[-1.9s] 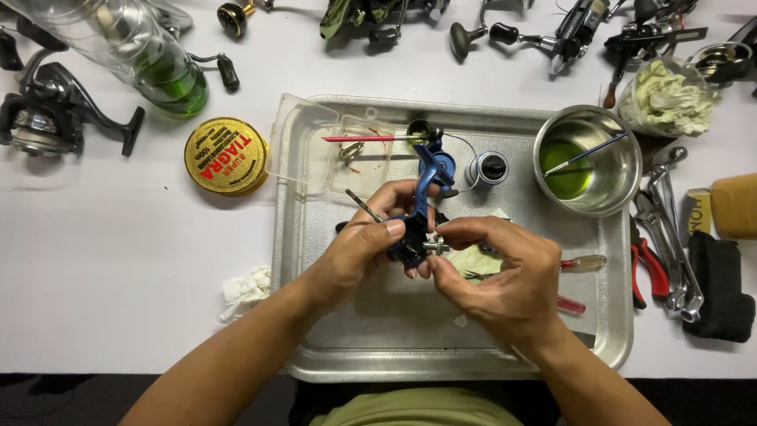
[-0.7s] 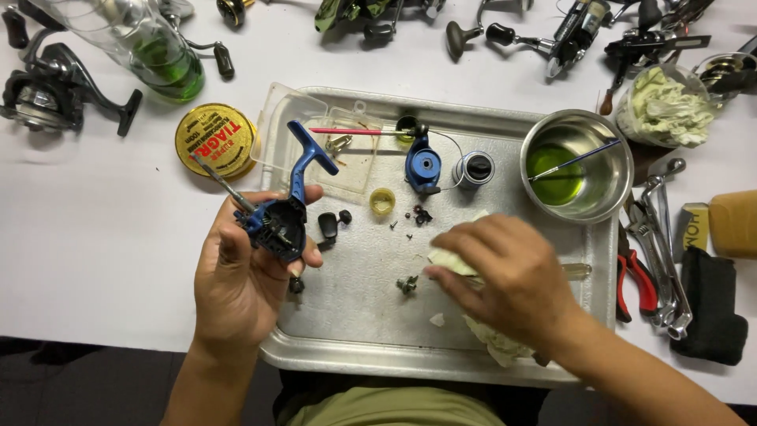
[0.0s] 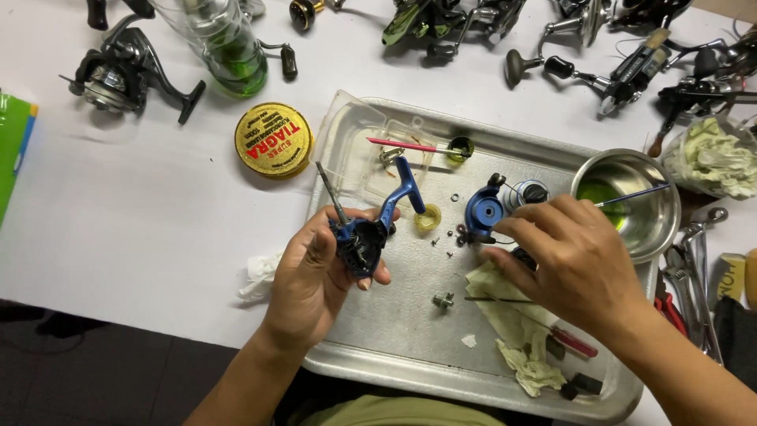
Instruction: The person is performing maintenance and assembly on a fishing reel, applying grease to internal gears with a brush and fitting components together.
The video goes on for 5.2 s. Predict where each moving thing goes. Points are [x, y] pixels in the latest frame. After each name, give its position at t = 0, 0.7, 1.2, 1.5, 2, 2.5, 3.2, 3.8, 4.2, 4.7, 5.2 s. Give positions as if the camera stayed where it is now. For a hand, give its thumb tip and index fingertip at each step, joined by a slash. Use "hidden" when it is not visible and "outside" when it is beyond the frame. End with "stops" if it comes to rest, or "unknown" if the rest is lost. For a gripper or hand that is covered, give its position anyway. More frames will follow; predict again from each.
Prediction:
blue reel body: [364, 243] [378, 251] [375, 252] [380, 254] [379, 254] [379, 253] [379, 254] [398, 268] [424, 279] [452, 289] [459, 296]
red-handled brush: [414, 147] [408, 145] [504, 97] [546, 126] [505, 147] [498, 144] [508, 126] [643, 166] [673, 245] [585, 297] [570, 293]
long steel reel shaft: [332, 195] [357, 201] [354, 203] [359, 205] [359, 207] [360, 206] [361, 205] [389, 218] [415, 220] [440, 229] [446, 235]
left hand: [324, 230]/[364, 224] [341, 224]/[391, 230] [345, 229]/[387, 234] [351, 231]/[389, 235] [352, 234]/[387, 235] [353, 232]/[386, 234] [351, 230]/[389, 236] [378, 245]/[408, 250] [399, 243]/[442, 261] [424, 247]/[464, 275] [435, 259]/[468, 279]
right hand: [487, 247]/[502, 226] [418, 151]/[418, 142] [498, 104]/[494, 89] [518, 131]/[529, 125] [479, 146]/[482, 146] [476, 144]/[479, 141] [490, 133]/[501, 128] [668, 174]/[673, 167] [711, 265]/[714, 254] [589, 302]/[603, 290] [564, 298]/[588, 285]

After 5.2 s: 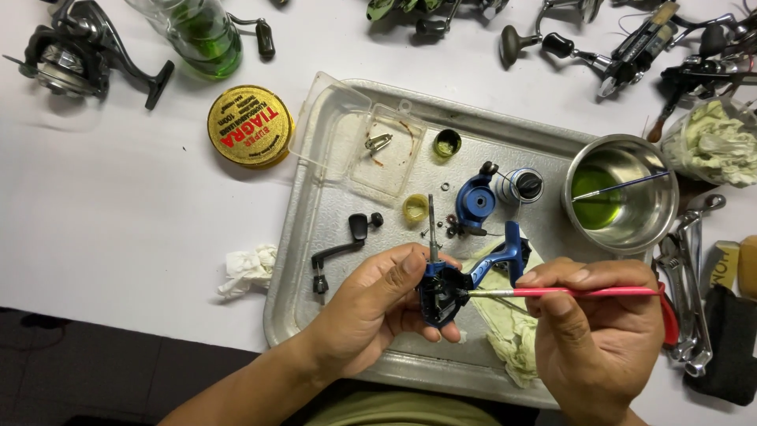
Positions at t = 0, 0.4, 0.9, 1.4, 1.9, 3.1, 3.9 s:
blue reel body: [446, 293] [447, 296] [449, 298] [452, 299] [410, 271] [374, 233] [375, 235]
red-handled brush: [561, 292] [545, 297] [552, 311] [571, 317] [612, 234] [508, 151] [498, 147]
long steel reel shaft: [433, 230] [435, 232] [438, 235] [442, 235] [393, 211] [347, 185] [348, 187]
left hand: [421, 256]/[456, 274] [425, 265]/[452, 277] [430, 273]/[450, 278] [431, 267]/[462, 278] [383, 242]/[421, 246] [344, 210]/[377, 211] [345, 211]/[378, 214]
right hand: [555, 297]/[580, 283] [530, 298]/[560, 290] [535, 310]/[571, 303] [547, 313]/[585, 311] [606, 237]/[639, 229] [487, 151]/[491, 145] [476, 147]/[481, 143]

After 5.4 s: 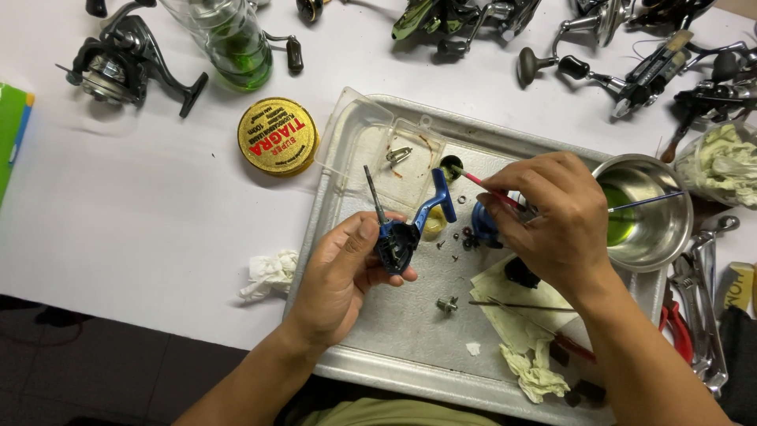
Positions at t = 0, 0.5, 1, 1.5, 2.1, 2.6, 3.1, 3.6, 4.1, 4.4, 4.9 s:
blue reel body: [397, 245] [399, 247] [403, 250] [410, 259] [408, 260] [396, 250] [402, 254] [445, 313] [450, 333] [449, 329] [406, 334]
long steel reel shaft: [375, 196] [377, 197] [384, 204] [386, 213] [394, 218] [366, 205] [377, 203] [449, 262] [469, 271] [472, 267] [470, 274]
tiny metal pin: hidden hidden hidden hidden [414, 279] [493, 280] [492, 283] hidden hidden hidden hidden
left hand: [370, 221]/[402, 224] [373, 221]/[404, 226] [380, 231]/[408, 225] [392, 246]/[397, 247] [401, 260]/[395, 245] [375, 242]/[387, 232] [378, 238]/[403, 231] [430, 289]/[464, 286] [445, 307]/[469, 312] [440, 303]/[465, 303] [400, 307]/[407, 312]
right hand: [483, 189]/[490, 186] [493, 203]/[500, 198] [508, 195]/[514, 190] [425, 277]/[435, 272] [420, 273]/[427, 280] [501, 280]/[505, 277] [498, 288]/[504, 279] [486, 246]/[472, 234] [476, 233]/[477, 246] [488, 227]/[486, 231] [497, 229]/[494, 239]

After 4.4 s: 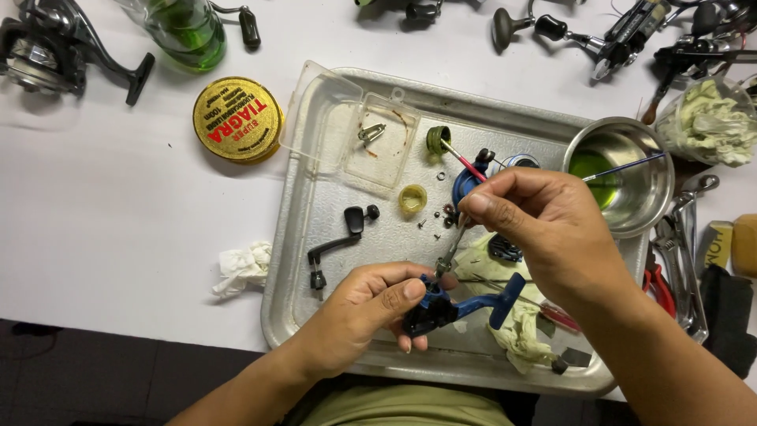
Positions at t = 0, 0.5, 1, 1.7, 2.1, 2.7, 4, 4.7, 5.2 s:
blue reel body: [433, 312] [389, 317] [410, 326] [390, 311] stops
long steel reel shaft: [453, 247] [452, 257] [462, 276] [468, 269] [475, 267] [470, 275] [448, 259] [467, 257] [509, 269]
small pinion gear with bearing: [444, 266] [439, 273] [442, 290] [449, 280] [451, 282] [444, 294] [359, 293] [372, 291] [391, 269]
left hand: [422, 286]/[449, 283] [381, 293]/[390, 297] [405, 296]/[421, 294] [384, 293]/[378, 295] [390, 297]/[386, 281] [466, 310]/[448, 286] [362, 299]/[353, 294] [370, 298]/[364, 292] [391, 279]/[388, 266]
right hand: [468, 204]/[465, 208] [477, 206]/[475, 216] [493, 236]/[491, 238] [512, 232]/[504, 234] [512, 230]/[507, 234] [506, 243]/[500, 248] [485, 232]/[485, 238] [497, 238]/[502, 233] [546, 270]/[550, 268]

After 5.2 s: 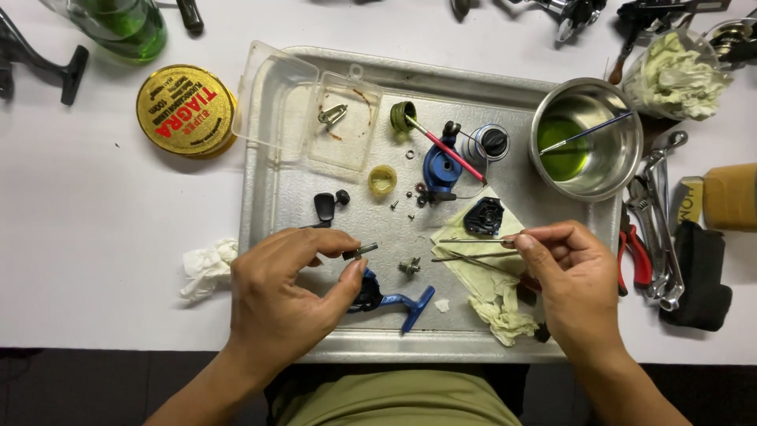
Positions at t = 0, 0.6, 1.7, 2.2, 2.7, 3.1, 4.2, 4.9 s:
red-handled brush: [446, 149] [446, 149] [464, 126] [459, 119] [457, 121] [451, 97] [452, 111] [501, 87]
small dark grease jar: [403, 116] [403, 116] [415, 136] [413, 139] [410, 139] [410, 126] [400, 114] [399, 115]
small pinion gear with bearing: [358, 251] [355, 236] [330, 232] [336, 231] [328, 223] [350, 201] [390, 141] [381, 142]
left hand: [360, 261]/[355, 248] [358, 248]/[353, 234] [333, 242]/[330, 228] [340, 242]/[343, 220] [344, 243]/[344, 202] [353, 219]/[335, 154] [375, 147]/[399, 103] [370, 153]/[368, 96]
right hand: [520, 239]/[525, 237] [471, 182]/[479, 172] [452, 127]/[469, 114] [451, 121]/[461, 111] [445, 122]/[455, 117] [443, 104]/[445, 94] [443, 122]/[435, 106] [502, 83]/[517, 71]

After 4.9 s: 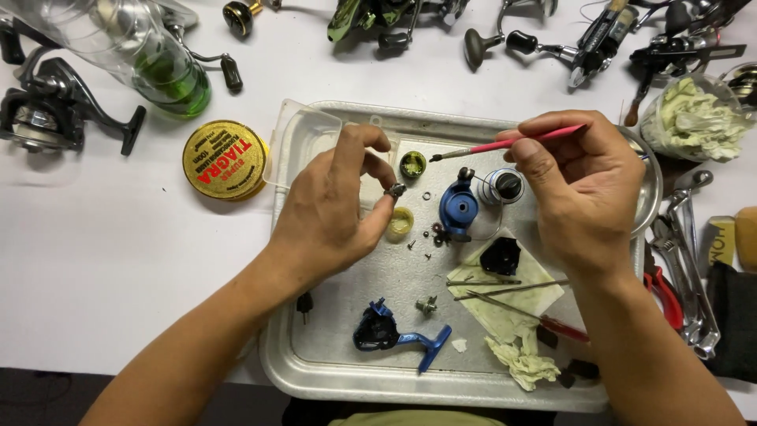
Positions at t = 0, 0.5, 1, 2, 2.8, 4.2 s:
red-handled brush: [509, 143] [617, 185] [581, 238] [534, 249] [542, 273] [541, 241]
small pinion gear with bearing: [396, 191] [436, 234] [438, 250] [432, 258] [438, 271] [442, 284]
left hand: [386, 199]/[384, 151] [430, 235]/[409, 188] [440, 265]/[429, 248] [434, 275]/[397, 215] [434, 275]/[404, 235] [434, 281]/[403, 248]
right hand: [510, 139]/[524, 127] [657, 175]/[650, 168] [607, 244]/[622, 230] [550, 256]/[569, 249] [553, 278]/[575, 271] [564, 239]/[570, 218]

